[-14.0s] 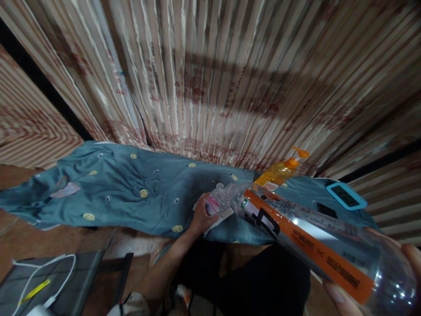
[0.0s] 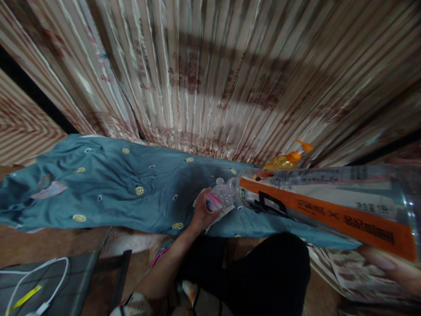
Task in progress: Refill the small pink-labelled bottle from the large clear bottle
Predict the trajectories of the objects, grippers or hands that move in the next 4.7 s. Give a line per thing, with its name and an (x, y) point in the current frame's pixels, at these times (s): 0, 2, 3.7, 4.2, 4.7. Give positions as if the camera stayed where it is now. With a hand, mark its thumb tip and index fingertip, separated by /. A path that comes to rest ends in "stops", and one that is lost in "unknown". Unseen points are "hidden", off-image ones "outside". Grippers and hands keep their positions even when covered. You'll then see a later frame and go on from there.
large clear bottle with orange label: hidden (317, 229) (204, 220) (174, 208) (169, 179)
left hand: (218, 211)/(211, 192) (218, 211)/(211, 192) (181, 211)/(176, 192) (178, 226)/(173, 214) (178, 192)/(166, 181)

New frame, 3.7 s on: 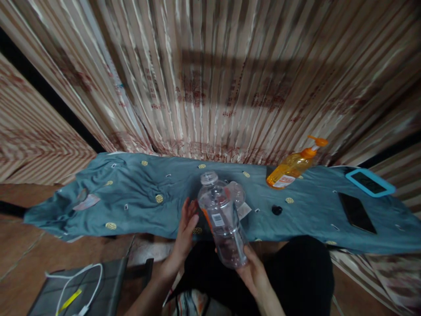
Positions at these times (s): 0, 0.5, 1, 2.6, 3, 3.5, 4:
large clear bottle with orange label: (222, 221) (194, 209) (186, 184) (188, 180) stops
small black bottle cap: (277, 210) (277, 210) (277, 210) (272, 206) (253, 187) (246, 187) (245, 189)
left hand: (199, 214)/(192, 197) (198, 228)/(191, 218) (195, 197)/(182, 188) (239, 213)/(221, 185) (239, 210)/(228, 190) stops

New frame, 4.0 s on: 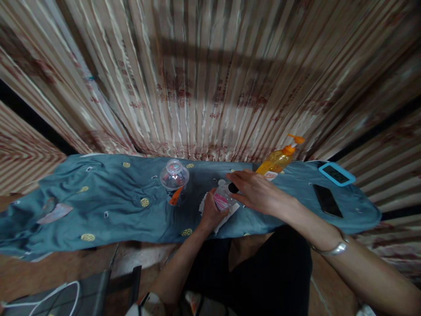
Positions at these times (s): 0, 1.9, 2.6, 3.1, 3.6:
small pink-labelled bottle: (224, 197) (223, 199) (222, 195) (225, 194) (246, 200)
small black bottle cap: (233, 188) hidden (227, 183) (223, 178) (241, 185)
white paper tissue: (228, 213) (228, 213) (228, 213) (219, 220) hidden
left hand: (229, 209)/(218, 190) (229, 209)/(218, 191) (227, 209)/(216, 190) (224, 206)/(214, 193) (241, 212)/(231, 193)

